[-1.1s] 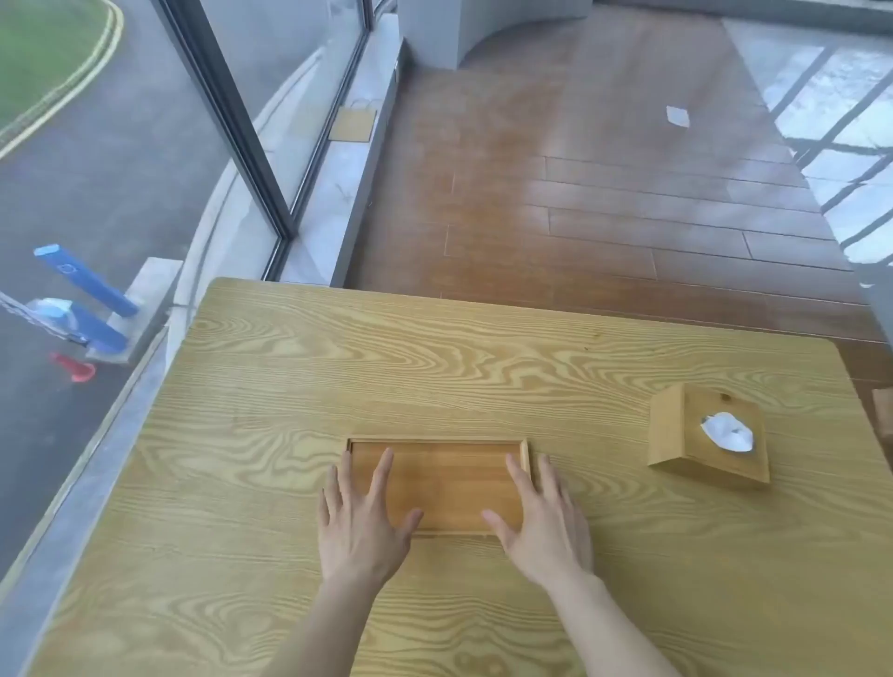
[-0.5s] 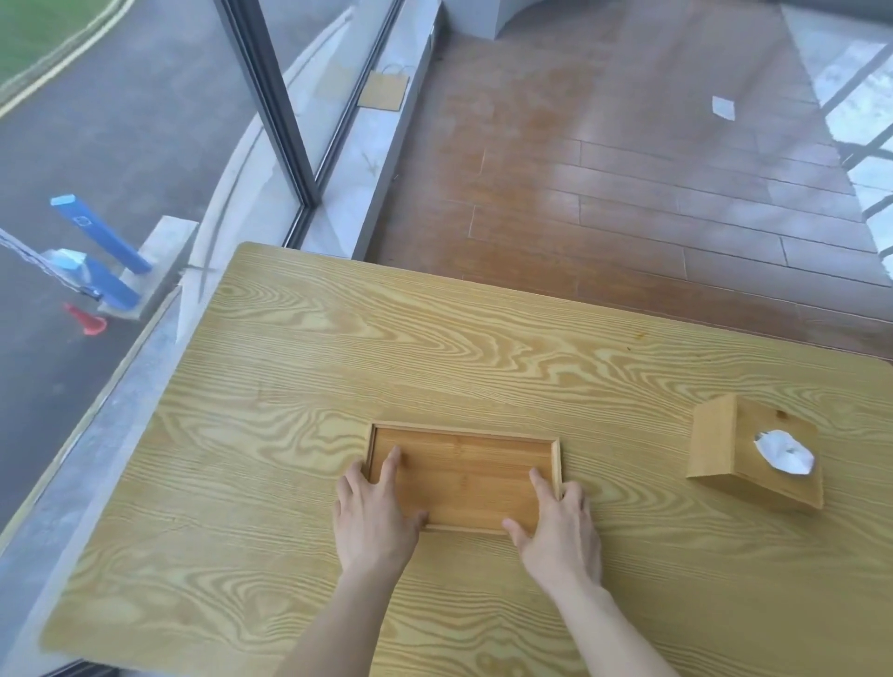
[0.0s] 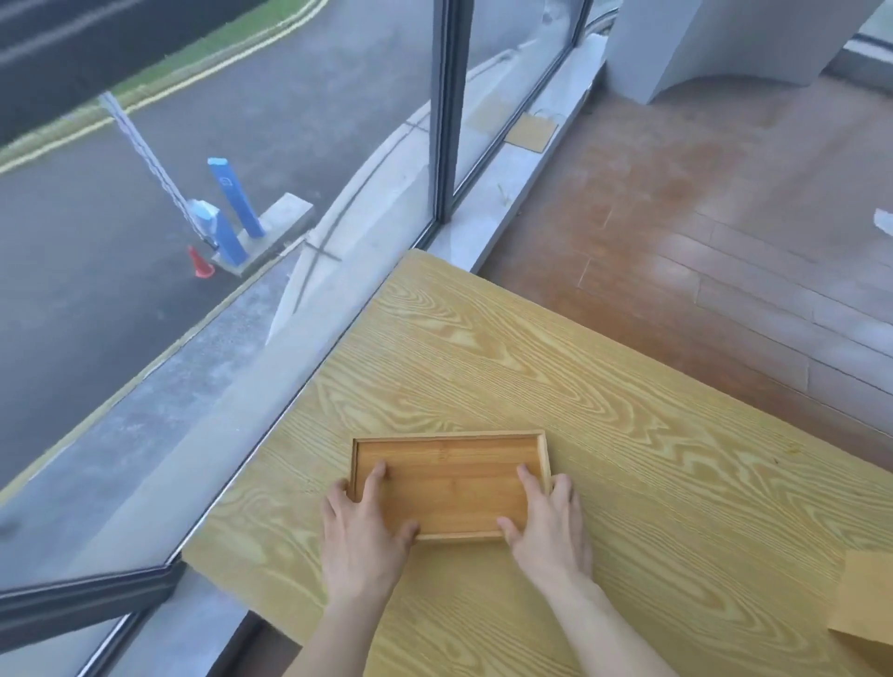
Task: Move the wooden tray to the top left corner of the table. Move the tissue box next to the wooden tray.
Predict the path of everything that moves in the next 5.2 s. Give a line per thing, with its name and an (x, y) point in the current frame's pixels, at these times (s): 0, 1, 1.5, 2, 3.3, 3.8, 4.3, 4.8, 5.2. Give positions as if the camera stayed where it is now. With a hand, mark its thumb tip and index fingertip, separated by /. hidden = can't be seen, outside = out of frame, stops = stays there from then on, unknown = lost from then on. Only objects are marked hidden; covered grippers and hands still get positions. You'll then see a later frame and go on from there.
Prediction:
rectangular wooden tray: (451, 486) (327, 437) (340, 421) (346, 416) (351, 415) (366, 397) stops
wooden tissue box: (865, 604) (865, 604) (865, 604) (865, 604) (865, 604) (865, 604) (865, 604) (865, 604) (884, 617)
left hand: (416, 521)/(377, 463) (315, 496)/(275, 467) (344, 464)/(315, 428) (350, 457)/(322, 422) (353, 452)/(321, 416) (503, 430)/(470, 366) (855, 564)/(800, 471) outside outside
right hand: (499, 515)/(528, 460) (351, 406)/(364, 362) (342, 451)/(356, 391) (347, 441)/(360, 383) (353, 434)/(375, 377) (537, 430)/(580, 376) outside outside outside

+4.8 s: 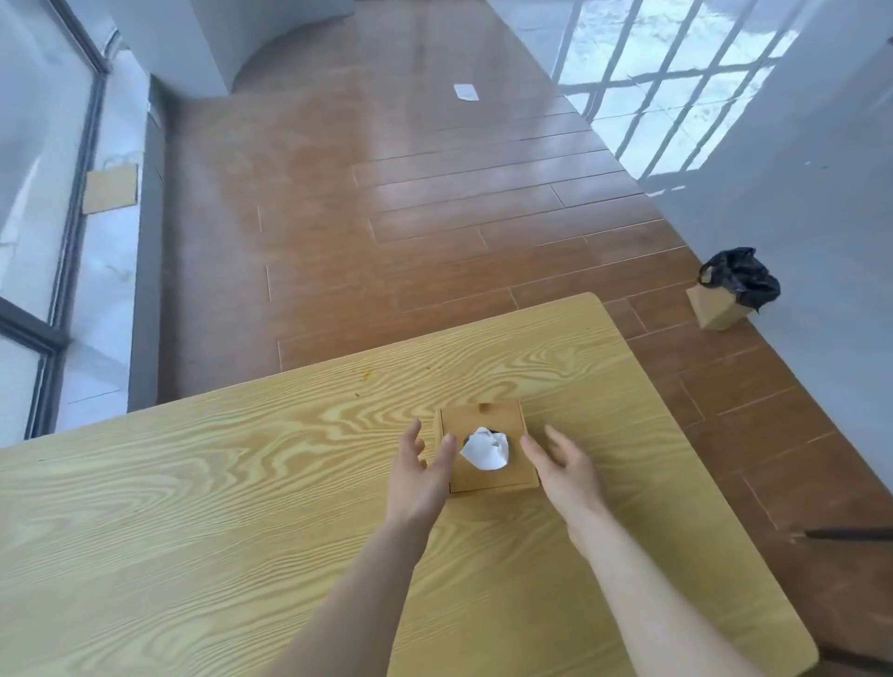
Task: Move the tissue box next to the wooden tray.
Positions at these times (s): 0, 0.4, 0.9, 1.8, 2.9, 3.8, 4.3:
wooden tissue box: (487, 448) (483, 449) (355, 461) outside outside outside outside
left hand: (452, 434)/(420, 416) (453, 456)/(436, 431) (301, 478)/(292, 451) outside outside outside outside
right hand: (519, 441)/(543, 426) (504, 452)/(516, 437) (366, 469)/(389, 444) outside outside outside outside

